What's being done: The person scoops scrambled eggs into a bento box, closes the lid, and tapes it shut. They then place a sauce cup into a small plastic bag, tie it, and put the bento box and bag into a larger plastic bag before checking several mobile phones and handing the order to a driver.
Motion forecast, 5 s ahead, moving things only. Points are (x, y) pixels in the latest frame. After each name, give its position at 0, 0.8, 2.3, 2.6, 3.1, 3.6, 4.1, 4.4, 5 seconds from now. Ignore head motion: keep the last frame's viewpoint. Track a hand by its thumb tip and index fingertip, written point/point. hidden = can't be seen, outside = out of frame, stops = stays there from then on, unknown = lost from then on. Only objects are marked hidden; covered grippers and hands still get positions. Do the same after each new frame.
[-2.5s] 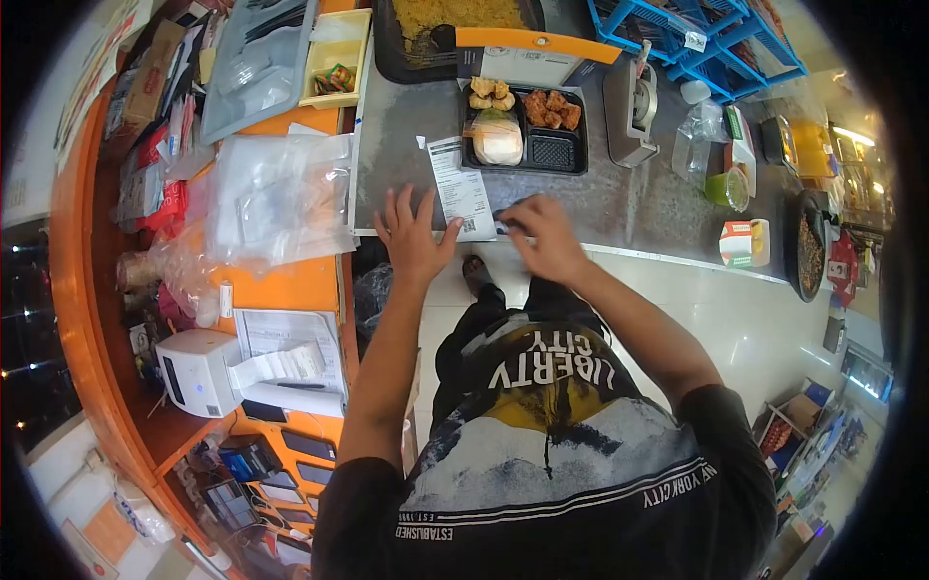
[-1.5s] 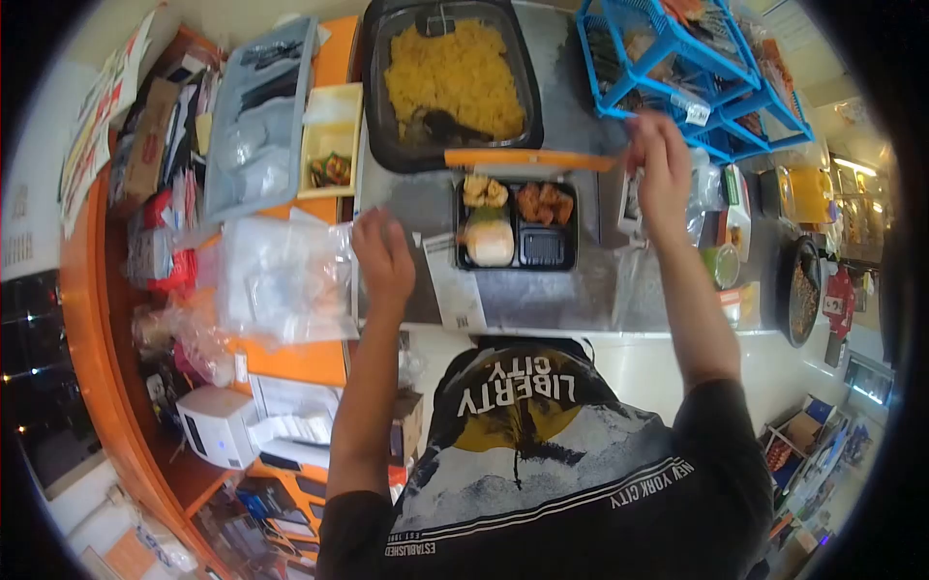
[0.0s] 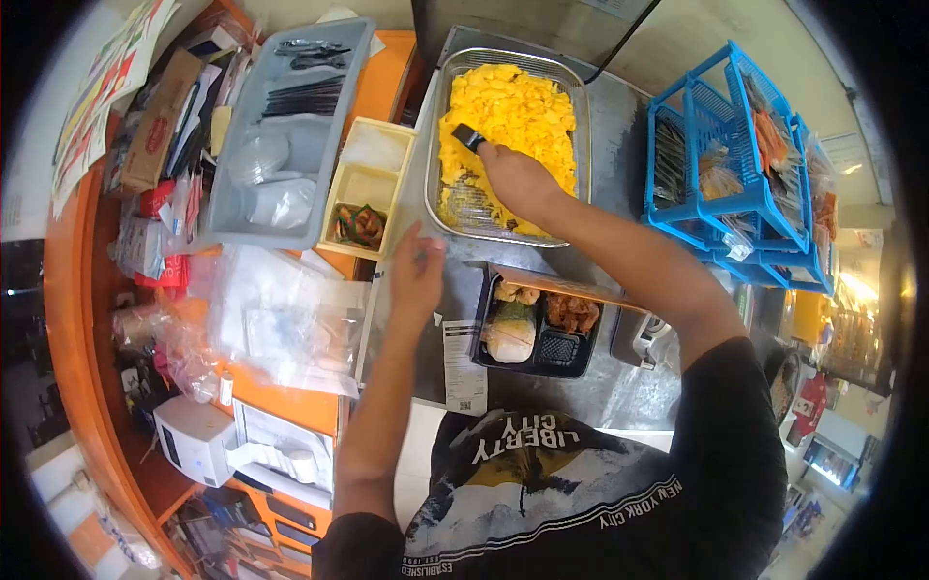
black plastic scoop: (470, 139) (482, 212) (469, 205) (502, 181) (598, 401) (567, 355) (618, 367) (516, 170) (472, 204)
left hand: (437, 242)/(421, 222) (454, 231)/(430, 207) (438, 227)/(418, 205) (412, 307)/(395, 283) (473, 384)/(466, 356) (451, 399)/(435, 371) (444, 374)/(424, 345) (468, 273)/(451, 245) (468, 244)/(465, 232)
right hand: (493, 172)/(497, 169) (501, 231)/(504, 227) (467, 247)/(487, 213) (509, 157)/(510, 182) (614, 429)/(608, 428) (578, 389)/(580, 379) (618, 406)/(621, 396) (549, 203)/(543, 191) (498, 224)/(503, 223)

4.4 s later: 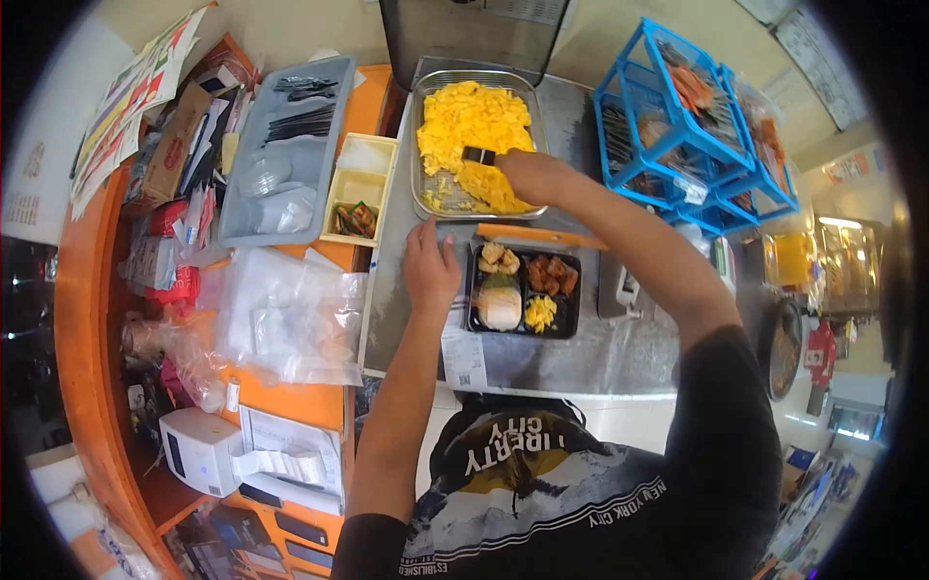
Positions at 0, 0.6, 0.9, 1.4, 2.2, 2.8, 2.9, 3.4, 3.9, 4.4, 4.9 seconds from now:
orange-lidded bento box: (524, 284) (524, 284) (524, 284) (524, 284) (524, 284) (532, 279) (533, 277) (530, 271) (530, 279) (525, 277) (537, 271)
black plastic scoop: (480, 157) (452, 205) (432, 209) (552, 195) (556, 314) (481, 164) stops
left hand: (449, 239)/(433, 217) (448, 221)/(445, 211) (446, 221)/(439, 211) (441, 349)/(426, 328) (453, 354)/(436, 328) (512, 215)/(492, 176) (505, 213)/(499, 178) (476, 201)/(489, 165) (459, 229)/(475, 199) (466, 322)/(464, 309) (471, 319)/(465, 308)
right hand: (510, 174)/(504, 167) (473, 208)/(478, 208) (436, 192)/(451, 194) (584, 175)/(567, 185) (577, 350)/(583, 348) (594, 174)/(601, 153) (610, 228)/(629, 202) (606, 227)/(607, 192) (622, 260)/(613, 232) (567, 307)/(569, 299) (488, 320)/(485, 302)

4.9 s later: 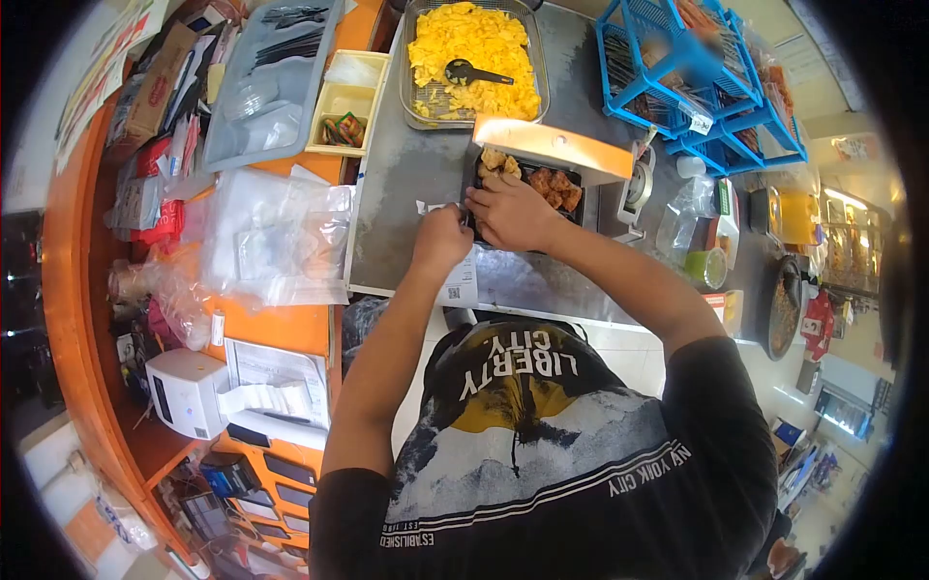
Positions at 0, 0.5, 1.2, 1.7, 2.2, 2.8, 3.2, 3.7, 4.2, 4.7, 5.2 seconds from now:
orange-lidded bento box: (534, 186) (540, 184) (525, 193) (520, 198) (518, 197) (529, 210) (529, 202) (526, 197) (528, 195) (530, 205) (522, 213)
left hand: (464, 229)/(457, 219) (463, 224)/(454, 207) (456, 223)/(466, 201) (461, 218)/(463, 196) (448, 213)/(443, 195) (467, 231)/(460, 214) (470, 238)/(453, 214) (468, 242)/(452, 241) (468, 220)/(446, 200) (449, 154)/(471, 131) (464, 235)/(468, 217)
right hand: (481, 227)/(478, 208) (536, 224)/(536, 198) (636, 272)/(633, 264) (578, 247)/(573, 242) (576, 222)/(571, 227) (564, 282)/(577, 263) (549, 284)/(564, 281) (557, 258)/(558, 274) (575, 243)/(601, 236) (618, 209)/(609, 182) (581, 239)/(587, 228)

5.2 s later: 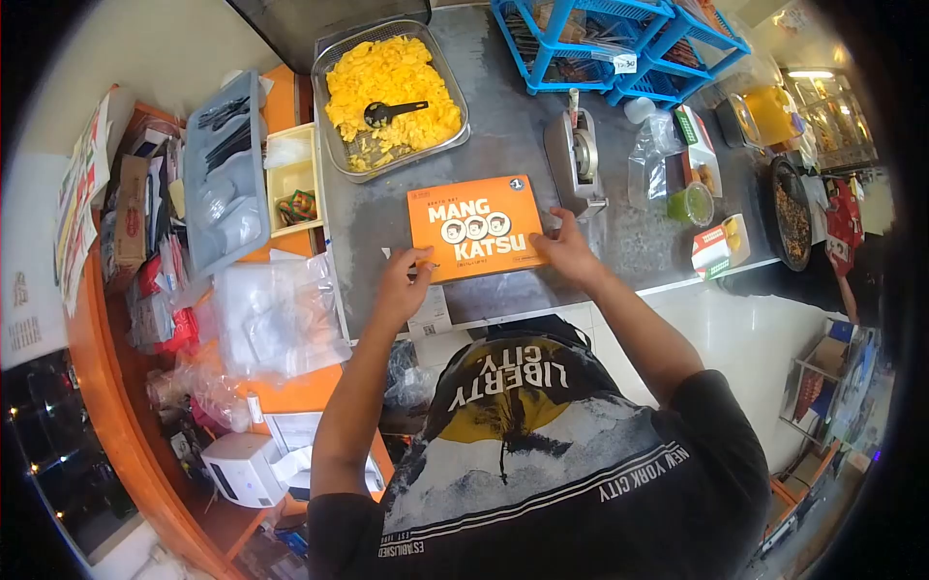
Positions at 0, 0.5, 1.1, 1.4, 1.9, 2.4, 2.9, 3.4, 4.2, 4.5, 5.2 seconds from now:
orange-lidded bento box: (475, 228) (478, 230) (480, 230) (476, 231) (479, 224) (478, 225) (484, 220) (490, 219) (490, 209) (482, 208) (479, 211)
left hand: (428, 267)/(427, 249) (450, 269)/(441, 244) (456, 270)/(445, 246) (445, 251)/(424, 245) (437, 244)/(420, 242) (437, 253)/(425, 239) (478, 260)/(455, 224) (522, 260)/(508, 228) (438, 229)/(415, 236) (452, 244)/(437, 254) (447, 241)/(428, 239)
right hand: (540, 231)/(546, 217) (540, 237)/(529, 223) (539, 241)/(528, 223) (531, 249)/(536, 272) (473, 245)/(436, 266) (490, 246)/(444, 270) (533, 238)/(546, 230) (608, 216)/(614, 212) (533, 227)/(546, 226) (545, 203)/(540, 216) (485, 233)/(457, 256)

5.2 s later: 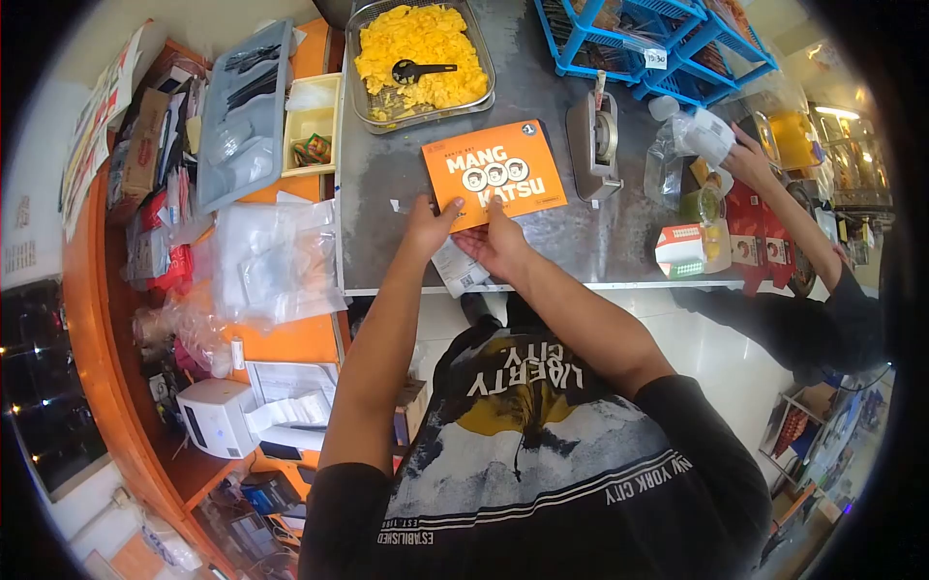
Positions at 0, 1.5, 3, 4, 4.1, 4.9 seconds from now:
orange-lidded bento box: (493, 174) (510, 163) (494, 168) (490, 183) (494, 167) (483, 164)
white order receipt: (459, 267) (459, 267) (459, 267) (459, 267) (459, 267) (512, 304)
left hand: (458, 201)/(438, 198) (609, 198)/(596, 198) (506, 168)/(473, 108) (497, 149)/(496, 140) (503, 136)/(500, 120) (534, 276)/(506, 278)
right hand: (497, 197)/(465, 217) (604, 247)/(590, 257) (529, 205)/(518, 208) (571, 163)/(551, 164) (559, 163)/(545, 164) (614, 257)/(649, 246)

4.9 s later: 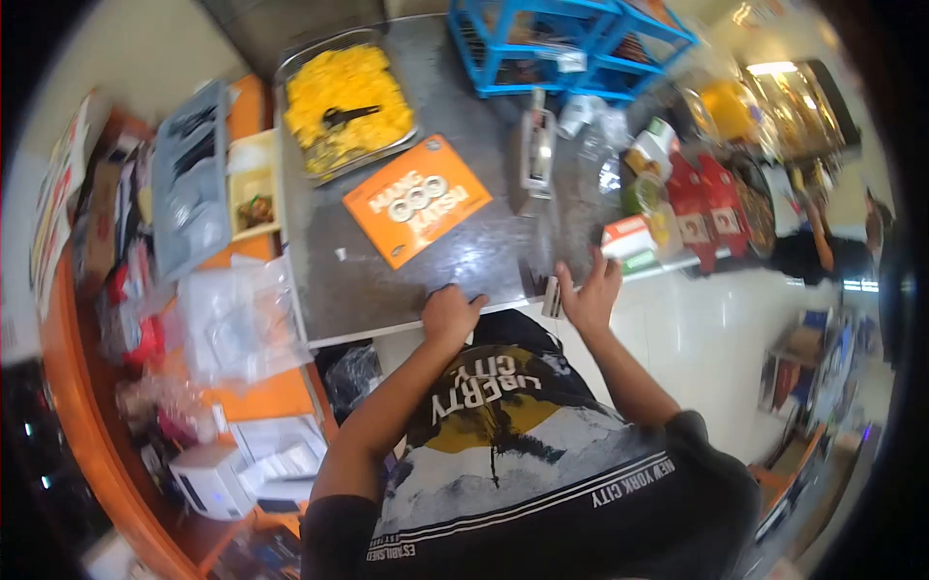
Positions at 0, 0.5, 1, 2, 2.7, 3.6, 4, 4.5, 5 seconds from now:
white order receipt: (467, 331) (555, 310) (560, 301) (518, 282) (537, 253) (583, 245) stops
small clear plastic bag: (607, 162) (607, 162) (607, 162) (607, 162) (607, 162) (598, 190) (576, 215) (535, 275) (505, 346)
left hand: (485, 299)/(458, 306) (547, 334)/(541, 291) (530, 354)/(529, 327) (466, 288)/(459, 280) (547, 284)/(525, 247) (604, 195)/(611, 210) (564, 234)/(556, 243) (535, 307)/(528, 314) (512, 323)/(506, 324)
right hand: (559, 267)/(592, 249) (567, 296)/(549, 283) (543, 281)/(515, 287) (538, 282)/(537, 284) (540, 183)/(574, 156) (613, 221)/(611, 211) (625, 228)/(626, 210) (570, 273)/(571, 267) (542, 341)/(540, 338)

